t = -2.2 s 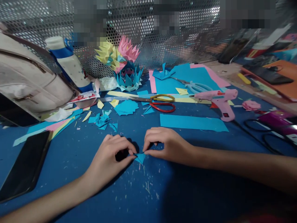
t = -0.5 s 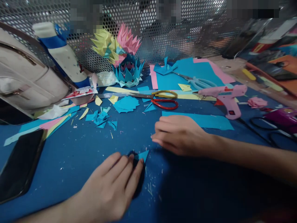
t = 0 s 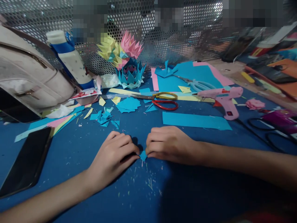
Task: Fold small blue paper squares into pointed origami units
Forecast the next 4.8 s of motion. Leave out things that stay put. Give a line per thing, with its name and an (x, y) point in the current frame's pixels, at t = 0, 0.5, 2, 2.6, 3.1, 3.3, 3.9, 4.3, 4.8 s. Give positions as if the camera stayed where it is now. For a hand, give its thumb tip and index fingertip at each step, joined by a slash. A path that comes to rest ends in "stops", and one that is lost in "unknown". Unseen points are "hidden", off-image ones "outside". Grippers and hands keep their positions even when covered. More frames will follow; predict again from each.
left hand: (140, 152)/(139, 155) (144, 155)/(141, 153) (142, 172)/(140, 161) (140, 173)/(141, 158) (140, 181)/(140, 160) (138, 180)/(139, 161) (138, 183)/(140, 167) (138, 177)/(141, 162) (138, 174)/(142, 160)
right hand: (148, 156)/(148, 154) (146, 156)/(145, 150) (144, 150)/(142, 150) (146, 151)/(144, 153) (149, 151)/(145, 151) (149, 151)/(145, 151) (148, 152)/(145, 150) (145, 148)/(144, 147) (148, 152)/(145, 150)

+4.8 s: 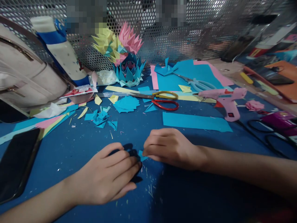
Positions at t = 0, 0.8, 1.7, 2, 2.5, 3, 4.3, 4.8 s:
folded blue origami unit: (142, 155) (142, 154) (143, 156) (143, 155) (144, 164) (124, 149) (115, 143) (115, 143)
left hand: (138, 184)/(142, 166) (140, 195)/(141, 165) (143, 209)/(144, 166) (140, 174)/(145, 164) (137, 158)/(142, 152) (114, 145)/(122, 145) (98, 120)/(101, 111) (89, 117)/(93, 108)
right hand: (149, 158)/(145, 154) (149, 155)/(144, 155) (151, 159)/(151, 154) (150, 159)/(150, 155) (155, 158)/(154, 157) (157, 163)/(155, 160) (157, 164)/(156, 162) (157, 166)/(157, 164)

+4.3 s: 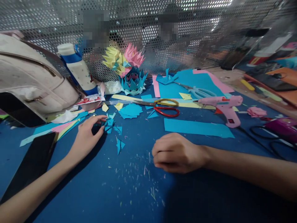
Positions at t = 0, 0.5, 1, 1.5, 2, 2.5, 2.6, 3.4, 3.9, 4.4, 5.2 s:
folded blue origami unit: (120, 146) (120, 146) (120, 146) (120, 146) (108, 141) (107, 140) stops
small blue paper square: hidden hidden hidden hidden hidden hidden hidden hidden (132, 112) (136, 111) (152, 166)
left hand: (105, 125)/(108, 118) (98, 123)/(101, 115) (94, 123)/(107, 125) (109, 139)/(120, 140) (107, 136)/(113, 137) (118, 145)/(123, 139) (115, 142)/(120, 138) (133, 116)/(134, 110) (132, 115)/(134, 109) (136, 114)/(138, 107) (142, 159)/(156, 161)
right hand: (158, 165)/(157, 165) (157, 167)/(158, 166) (157, 167)/(158, 166) (157, 167)/(158, 166) (157, 168)/(158, 166) (156, 168)/(159, 166) (155, 168)/(159, 166) (155, 171)/(157, 167) (156, 172)/(157, 167) (156, 172)/(157, 167) (149, 150)/(152, 147)

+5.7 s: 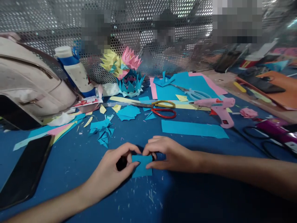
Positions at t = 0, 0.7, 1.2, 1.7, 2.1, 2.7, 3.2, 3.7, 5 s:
small blue paper square: (142, 165) (143, 168) (145, 171) (147, 169) (146, 166) (142, 160) (130, 155) (121, 150) (118, 149)
red and yellow handled scissors: (152, 106) (152, 106) (152, 106) (152, 106) (152, 106) (152, 106) (151, 107) (151, 106) (144, 150)
left hand: (136, 160)/(140, 155) (135, 160)/(137, 162) (133, 169)/(142, 168) (134, 169)/(144, 167) (134, 165)/(143, 161) (134, 159)/(145, 157) (130, 148)/(128, 139) (124, 138)/(116, 144) (123, 139)/(117, 160)
right hand: (145, 167)/(145, 161) (151, 168)/(146, 162) (151, 173)/(146, 166) (156, 162)/(145, 165) (151, 160)/(144, 155) (150, 153)/(142, 146) (160, 113)/(159, 109) (164, 110)/(163, 106) (147, 170)/(164, 171)

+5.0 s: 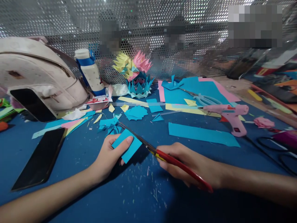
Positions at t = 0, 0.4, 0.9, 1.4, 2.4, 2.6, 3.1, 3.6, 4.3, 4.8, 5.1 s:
small blue paper square: (127, 146) (127, 146) (127, 146) (126, 144) (121, 138) (121, 138) (119, 136) (119, 137) (120, 136) (122, 139) (130, 152)
red and yellow handled scissors: (152, 149) (152, 150) (153, 151) (154, 145) (157, 147) (156, 150) (156, 149) (156, 149) (156, 149) (156, 149) (157, 145)
left hand: (133, 136)/(125, 156) (133, 136)/(125, 157) (133, 136)/(124, 157) (132, 134)/(123, 156) (126, 131)/(117, 149) (126, 132)/(117, 151) (125, 130)/(116, 148) (124, 129)/(116, 147) (126, 128)/(117, 146) (127, 130)/(119, 148) (138, 145)/(123, 161)
right hand: (156, 167)/(172, 171) (157, 168)/(171, 171) (156, 166)/(172, 172) (157, 160)/(170, 166) (166, 169)/(175, 165) (164, 172)/(175, 169) (164, 172)/(174, 168) (162, 170)/(174, 168) (163, 165)/(168, 168) (163, 164)/(169, 168) (159, 159)/(169, 160)

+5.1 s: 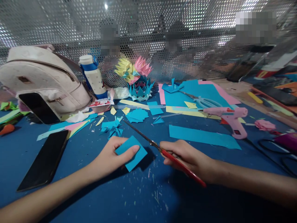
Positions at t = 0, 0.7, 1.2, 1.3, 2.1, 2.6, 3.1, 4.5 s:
small blue paper square: (132, 153) (139, 159) (149, 155) (151, 155) (152, 158) stops
red and yellow handled scissors: (158, 147) (169, 106) stops
left hand: (140, 146)/(125, 162) (144, 157)/(147, 149) (146, 155)/(148, 147) (145, 153)/(146, 151) (143, 158)/(150, 158) (145, 158)/(150, 161) (142, 162)/(151, 162) (143, 162)/(151, 163)
right hand: (160, 161)/(170, 162) (178, 108)/(177, 107) (155, 156)/(160, 157) (157, 155)/(164, 156) (161, 155)/(154, 158) (165, 154)/(157, 159) (164, 153)/(154, 158) (163, 155)/(154, 157)

